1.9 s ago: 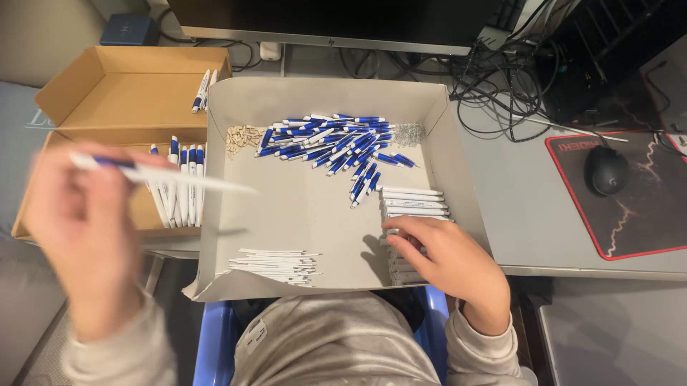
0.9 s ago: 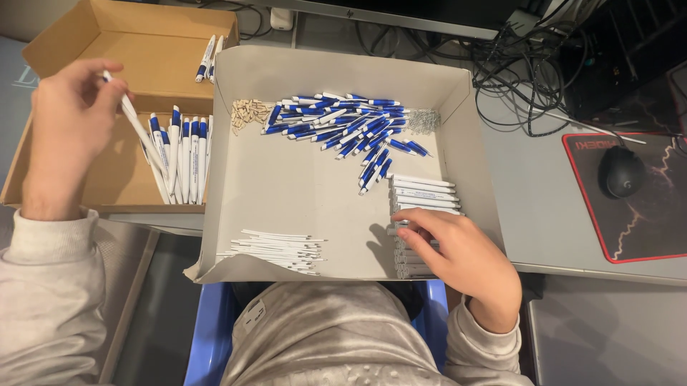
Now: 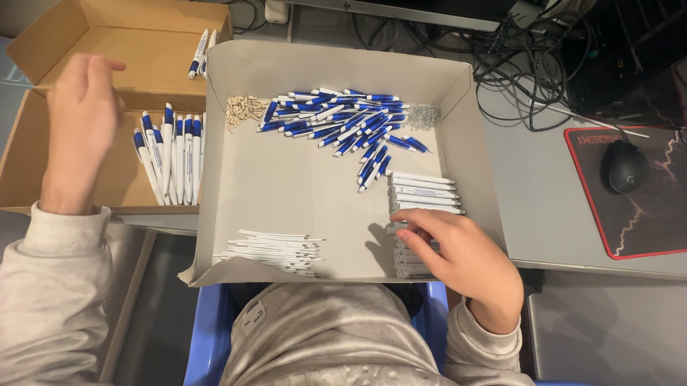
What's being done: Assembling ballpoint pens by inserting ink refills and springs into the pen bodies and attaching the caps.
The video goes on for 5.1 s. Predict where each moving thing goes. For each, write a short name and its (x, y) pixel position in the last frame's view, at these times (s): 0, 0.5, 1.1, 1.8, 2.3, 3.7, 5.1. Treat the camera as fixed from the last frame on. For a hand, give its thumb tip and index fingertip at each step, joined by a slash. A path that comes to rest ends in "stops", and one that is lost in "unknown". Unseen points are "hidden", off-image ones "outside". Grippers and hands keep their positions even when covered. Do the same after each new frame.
white pen with blue top: (144, 135) (152, 142) (135, 150) (113, 159) stops
thin white ink refill: hidden hidden hidden hidden (291, 215) (297, 196) (312, 186)
left hand: (97, 66)/(127, 73) (166, 122)/(150, 102) (212, 127)/(207, 115) (275, 231)/(271, 229) (276, 213)/(271, 217) (291, 199)/(278, 210) (304, 190)/(299, 200)
right hand: (405, 234)/(394, 221) (405, 235)/(394, 221) (405, 235)/(396, 221) (407, 232)/(393, 217) (406, 229)/(393, 216) (425, 130)/(424, 127) (347, 171)/(336, 170)

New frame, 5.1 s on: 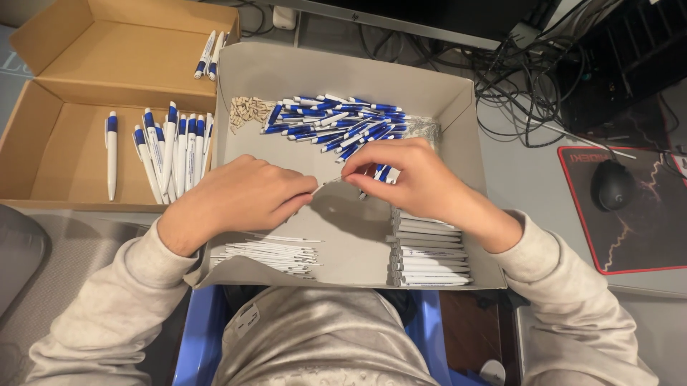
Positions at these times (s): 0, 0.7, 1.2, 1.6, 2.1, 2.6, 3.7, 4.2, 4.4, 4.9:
thin white ink refill: (315, 191) (318, 194) (319, 182) (333, 171) (333, 173) (316, 175) (339, 182) hidden hidden hidden
small metal spring: (335, 180) (333, 186) (332, 181) (345, 171) (341, 173) (326, 174) (351, 183) hidden hidden hidden
white pen barrel: hidden hidden hidden hidden hidden (408, 186) (381, 191) (370, 197) (364, 199) (362, 203)
left hand: (306, 194)/(300, 203) (311, 197)/(311, 200) (311, 179)/(306, 178) (328, 179)/(328, 168) (318, 176)/(326, 175) (300, 175)/(303, 179) (323, 187)/(331, 179) (343, 198)/(322, 196) (353, 194)/(347, 183) (329, 134)/(329, 114)
right hand: (351, 177)/(341, 176) (347, 184)/(337, 182) (348, 184)/(338, 182) (355, 173)/(353, 176) (385, 168)/(379, 169) (413, 187)/(412, 186) (385, 199)/(382, 192) (374, 204)/(371, 201) (365, 205)/(355, 203) (363, 215)/(360, 209)

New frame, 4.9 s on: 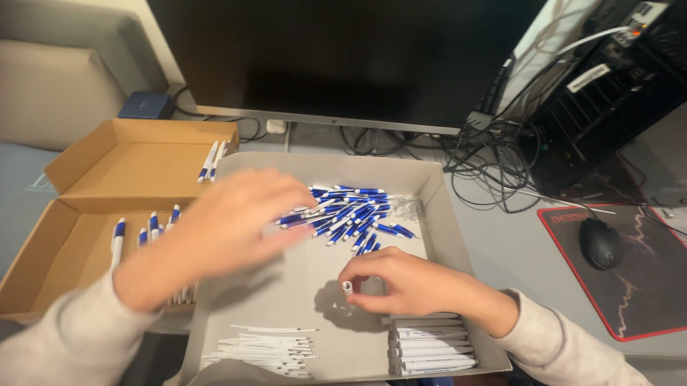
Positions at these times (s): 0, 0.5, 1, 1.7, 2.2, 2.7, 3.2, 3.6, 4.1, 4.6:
white pen barrel: (348, 288) (349, 315) (347, 310) (347, 308) (348, 308) (348, 310) (348, 315) (349, 315) (350, 313) (357, 331)
small beige click insert: hidden hidden hidden hidden (339, 268) (350, 300) (351, 303) (351, 306) (351, 308) (360, 331)
left hand: (309, 229)/(309, 210) (234, 196)/(242, 210) (243, 201)/(248, 213) (255, 199)/(254, 200) (334, 269)/(340, 265) (344, 292)/(354, 301) (351, 298)/(347, 308) (348, 309)/(347, 313) (333, 289)/(349, 274) (350, 233)/(353, 225)
right hand: (349, 301)/(346, 294) (350, 325)/(347, 317) (345, 320)/(349, 311) (351, 312)/(338, 309) (345, 315)/(350, 317) (351, 315)/(358, 319) (350, 316)/(361, 319) (349, 321)/(364, 323) (343, 324)/(351, 325) (358, 338)/(353, 334)

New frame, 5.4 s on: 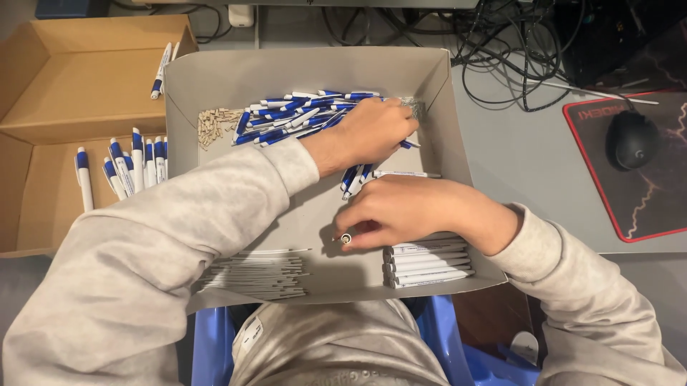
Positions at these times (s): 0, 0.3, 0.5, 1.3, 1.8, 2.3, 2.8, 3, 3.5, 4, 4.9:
white pen barrel: (345, 238) (344, 237) (346, 235) (342, 228) (341, 230) (341, 232) (336, 208) (336, 204) (345, 242) (348, 236) (354, 225)
blue and white pen cap: (406, 144) (402, 145) (416, 119) (339, 213) (348, 224) (346, 229) (304, 215) (286, 222) (301, 263) (303, 252) (289, 243)
left hand: (396, 141)/(402, 133) (394, 138)/(396, 137) (409, 123)/(406, 118) (327, 208)/(341, 197) (330, 222)/(352, 212) (335, 227)/(346, 220) (307, 215)/(309, 201) (289, 231)/(302, 205) (300, 270)/(308, 257) (304, 247)/(318, 233) (297, 237)/(309, 223)
right hand: (348, 246)/(341, 246) (346, 246)/(342, 245) (348, 245)/(346, 244) (346, 243)/(335, 241) (347, 244)/(348, 241) (347, 244)/(349, 236) (340, 223)/(365, 217) (343, 213)/(344, 215) (350, 248)/(349, 242) (351, 245)/(333, 232) (374, 241)/(343, 203)

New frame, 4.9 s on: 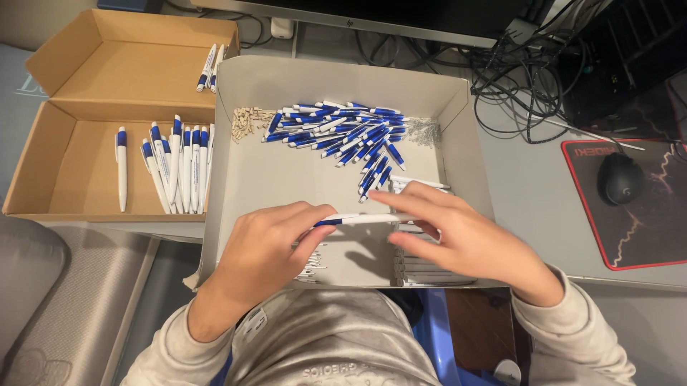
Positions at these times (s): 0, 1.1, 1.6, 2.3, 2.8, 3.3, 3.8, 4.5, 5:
white pen barrel: (378, 219) (388, 208) (390, 209) (388, 211) stops
right hand: (395, 234)/(371, 198) (422, 214)/(407, 200) (427, 210)/(416, 207) (426, 214)/(412, 210) (426, 217)/(417, 209) (426, 217)/(412, 218) stops

